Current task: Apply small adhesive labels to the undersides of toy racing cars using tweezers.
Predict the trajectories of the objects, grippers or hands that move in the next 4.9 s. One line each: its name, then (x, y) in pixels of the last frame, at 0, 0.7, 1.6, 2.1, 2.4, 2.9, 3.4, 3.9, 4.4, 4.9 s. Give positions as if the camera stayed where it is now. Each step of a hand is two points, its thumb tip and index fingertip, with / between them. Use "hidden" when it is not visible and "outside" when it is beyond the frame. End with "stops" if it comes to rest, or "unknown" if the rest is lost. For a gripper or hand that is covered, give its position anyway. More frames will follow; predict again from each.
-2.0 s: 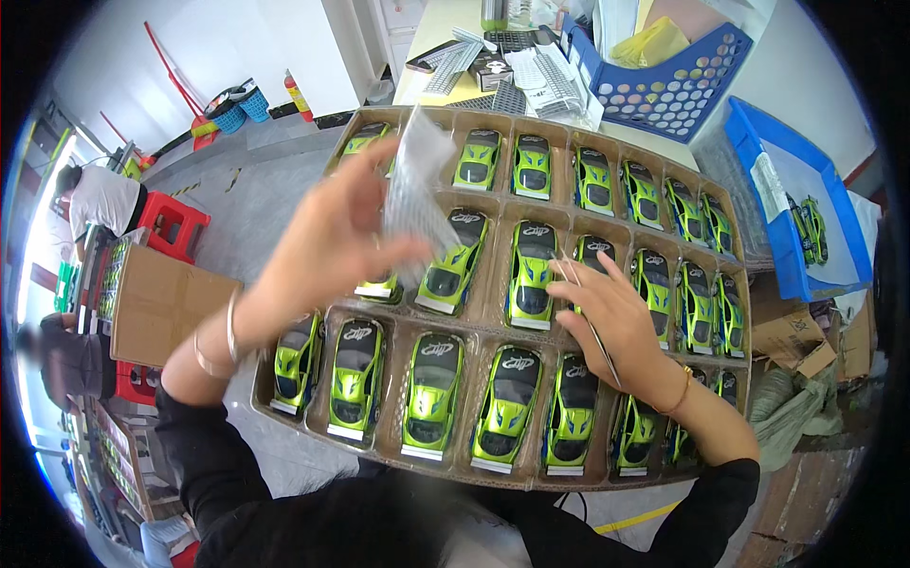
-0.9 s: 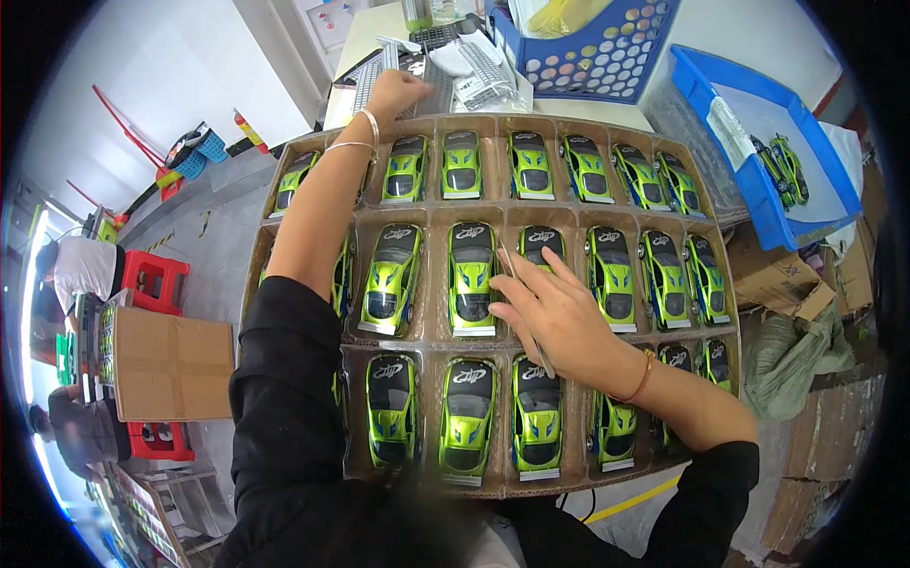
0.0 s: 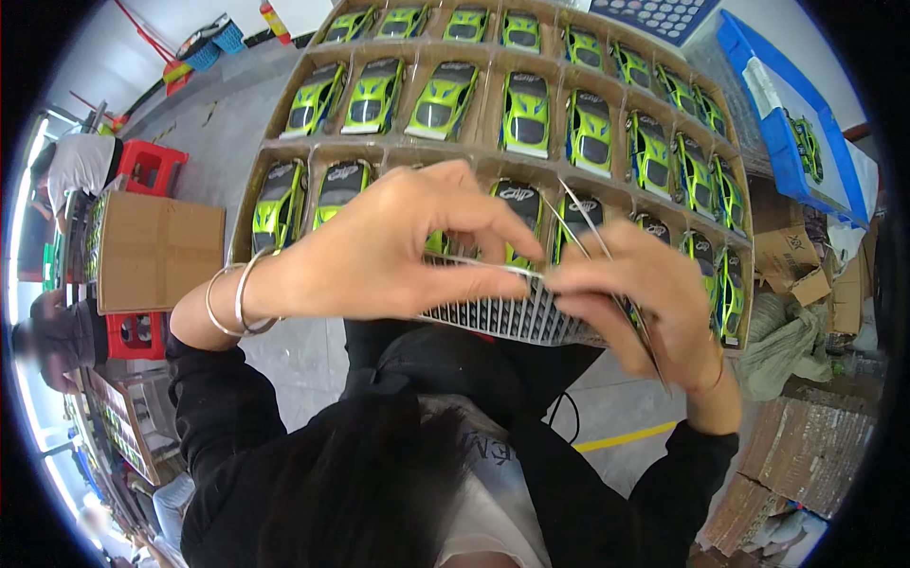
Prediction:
metal tweezers: (614, 281) (593, 409) (602, 254) (604, 252) (602, 249) (602, 252) (602, 255) (609, 256) (561, 258) (510, 241)
sheet of black labels: (509, 305) (497, 329) (510, 322) stops
green toy racing car: (341, 193) (341, 193) (341, 193) (341, 193) (341, 193) (343, 225) (338, 226) (344, 231) stops
green toy racing car: (425, 229) (425, 229) (425, 229) (425, 229) (425, 229) (425, 229) (425, 229) (426, 230) (430, 216) (452, 219)
left hand: (501, 299)/(525, 258) (481, 330)/(498, 300) (489, 334)/(506, 284) (456, 318)/(472, 285) (331, 291)/(347, 272) (309, 280)/(327, 250) (298, 268)/(310, 253) (382, 301)/(404, 283) (397, 240)/(413, 194) (416, 243)/(427, 187)
right hand: (573, 300)/(560, 274) (554, 382)/(572, 334) (592, 208)/(568, 242) (626, 206)/(596, 248) (617, 202)/(589, 243) unknown

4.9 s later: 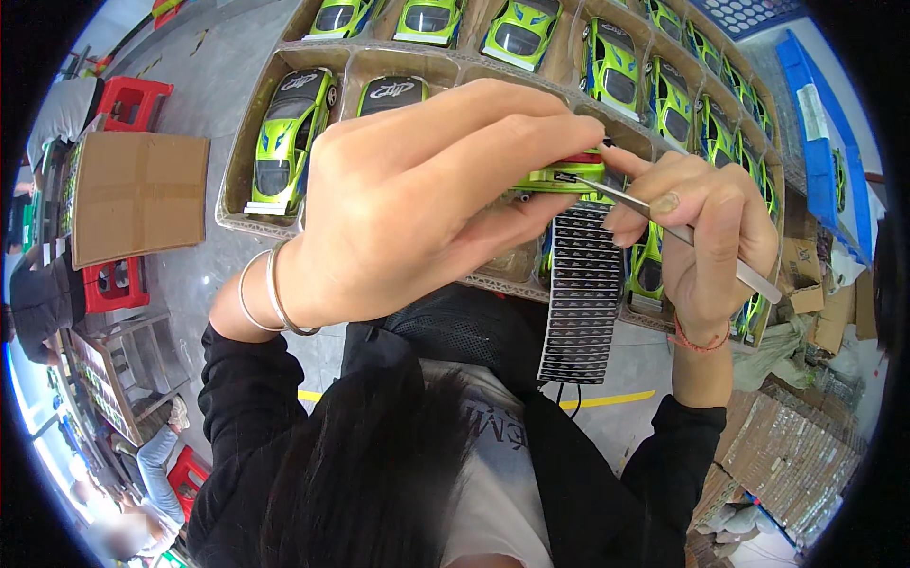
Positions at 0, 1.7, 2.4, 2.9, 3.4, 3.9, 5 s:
metal tweezers: (675, 229) (673, 237) (693, 280) (698, 261) (712, 261) (715, 256) (714, 321)
sheet of black labels: (582, 288) (582, 288) (582, 288) (589, 300) (592, 297) (583, 305) (521, 332)
green toy racing car: (557, 170) (561, 163) (498, 175) stops
green toy racing car: (596, 172) (596, 172) (596, 172) (596, 172) (596, 172) (596, 172) (648, 207)
left hand: (526, 196)/(580, 128) (518, 200)/(544, 168) (552, 363)/(592, 303) (577, 293)/(607, 262) (575, 322)/(612, 268) (544, 332)/(587, 307) (609, 251)/(671, 228)
right hand: (743, 201)/(670, 217) (725, 200)/(661, 215) (701, 232)/(659, 250) (698, 214)/(661, 229) (732, 225)/(688, 234) (742, 228)/(697, 232) (759, 327)/(717, 311)

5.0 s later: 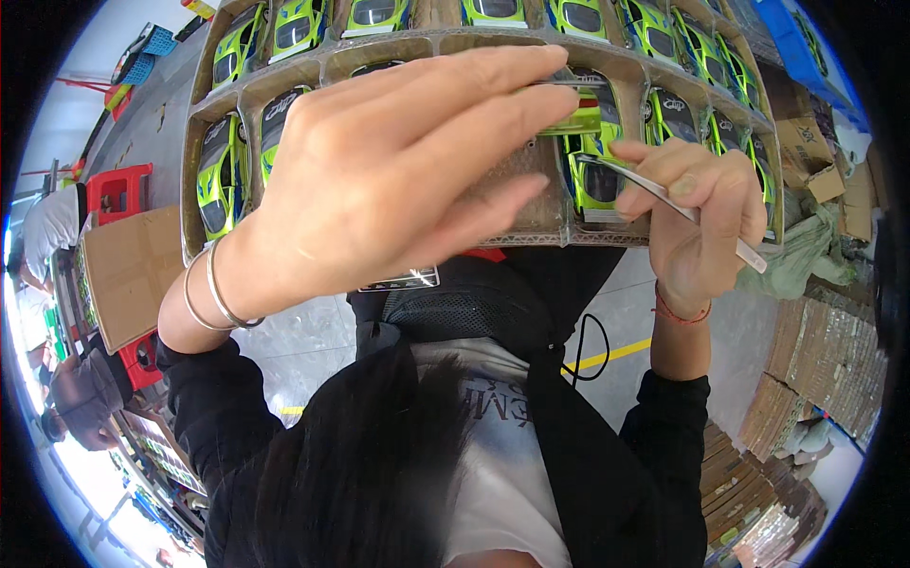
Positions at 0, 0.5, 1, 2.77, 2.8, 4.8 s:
metal tweezers: (674, 204) (652, 190) (648, 185) (652, 186) (653, 186) (643, 131)
sheet of black labels: (405, 280) (405, 280) (405, 280) (405, 280) (405, 280) (499, 199)
green toy racing car: (569, 108) (557, 117) hidden (565, 102) (566, 102) (501, 81)
left hand: (493, 163)/(546, 105) (479, 145)/(536, 84) unknown
right hand: (742, 194)/(676, 191) (698, 158)/(642, 170) (691, 152)/(640, 165) (688, 148)/(636, 159) (688, 148)/(636, 159) (606, 72)/(578, 110)

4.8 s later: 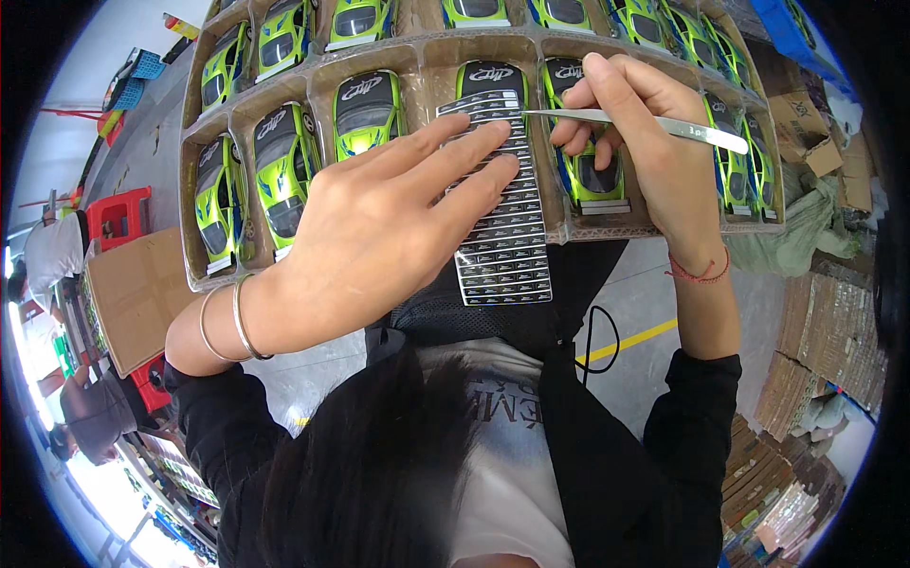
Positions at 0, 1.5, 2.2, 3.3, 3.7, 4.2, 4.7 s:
metal tweezers: (637, 122) (747, 206) (735, 202) (721, 186) (722, 187) (721, 185) (730, 180)
sheet of black labels: (498, 202) (503, 258) stops
green toy racing car: (587, 145) (592, 114) (636, 129) (639, 121) (641, 121) (640, 122) (657, 113)
left hand: (466, 201)/(504, 164) (593, 214)/(622, 190) (599, 154)/(646, 107) (595, 141)/(648, 91) (597, 142)/(651, 92) (596, 145)/(650, 95) (610, 141)/(636, 125)
right hand: (595, 66)/(570, 106) (781, 189)/(740, 186) (775, 186)/(733, 195) (762, 167)/(714, 174) (758, 163)/(712, 173) (756, 165)/(712, 170) (765, 155)/(716, 159)

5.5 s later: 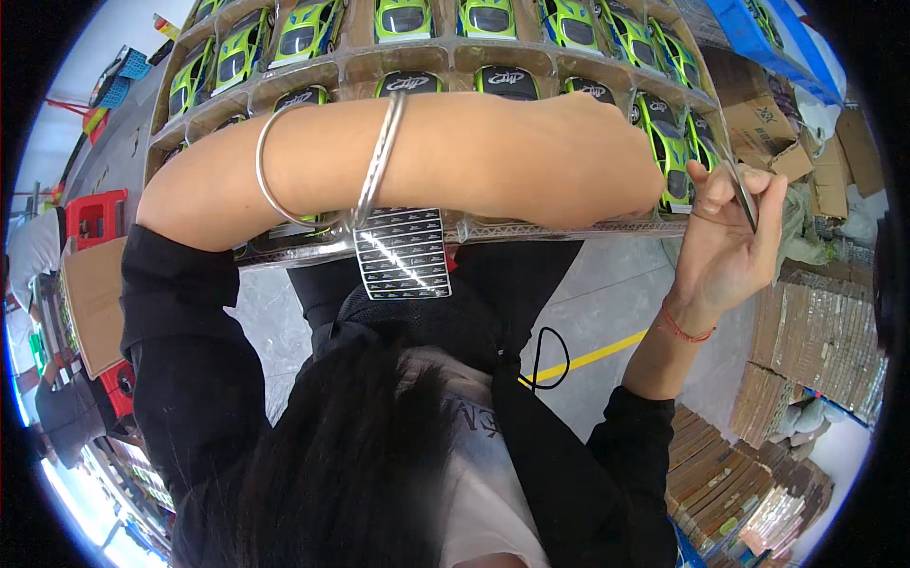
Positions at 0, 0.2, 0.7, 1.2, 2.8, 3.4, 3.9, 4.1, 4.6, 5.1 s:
metal tweezers: (739, 187) (739, 181) (690, 147) (533, 106) (531, 89) (557, 107) (560, 102) (556, 104) (549, 103) (785, 90)
green toy racing car: (594, 97) (597, 78) (602, 5) (398, 29) (404, 40) (423, 93) (426, 92) (427, 91) (426, 90) (551, 62)
left hand: (599, 202)/(610, 197) (624, 187)/(642, 176) outside (356, 53)/outside (365, 87)/outside (360, 124)/(387, 25) unknown
right hand: (785, 196)/(748, 181) (787, 194)/(751, 178) (768, 156)/(706, 131) (489, 56)/(479, 107) (476, 49)/(466, 91) (654, 42)/(568, 83) (643, 32)/(561, 81) (649, 34)/(556, 76) (635, 32)/(550, 79) (820, 94)/(761, 74)

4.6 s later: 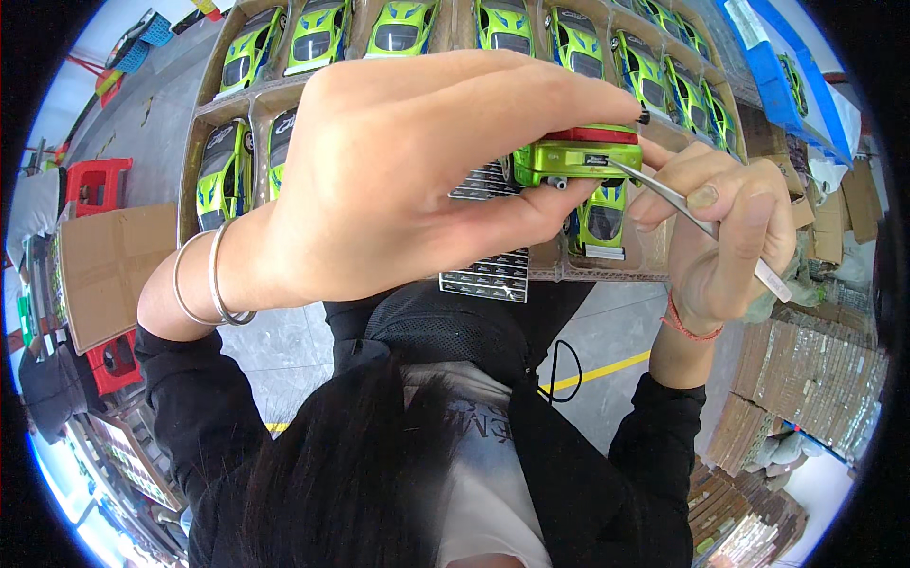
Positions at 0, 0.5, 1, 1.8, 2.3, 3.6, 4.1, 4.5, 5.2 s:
metal tweezers: (704, 224) (828, 228) (795, 297) (771, 296) (641, 172) hidden (646, 172) (685, 215) (715, 223)
green toy racing car: (577, 153) (691, 168) (664, 220) stops
green toy racing car: (709, 221) (709, 221) (724, 225) (767, 159) (573, 73) (564, 75) (565, 96) (569, 90) (590, 152)
left hand: (544, 183)/(612, 104) (607, 181)/(658, 158) (688, 262)/(694, 254) (782, 172)/(805, 152) (588, 91)/(618, 17) (568, 109)/(611, 28) (545, 120)/(590, 29) (575, 142)/(633, 56) (545, 173)/(621, 102)
right hand: (772, 199)/(709, 206) (849, 231)/(818, 219) (822, 316)/(807, 291) (817, 296)/(785, 284) (612, 118)/(588, 159) unknown

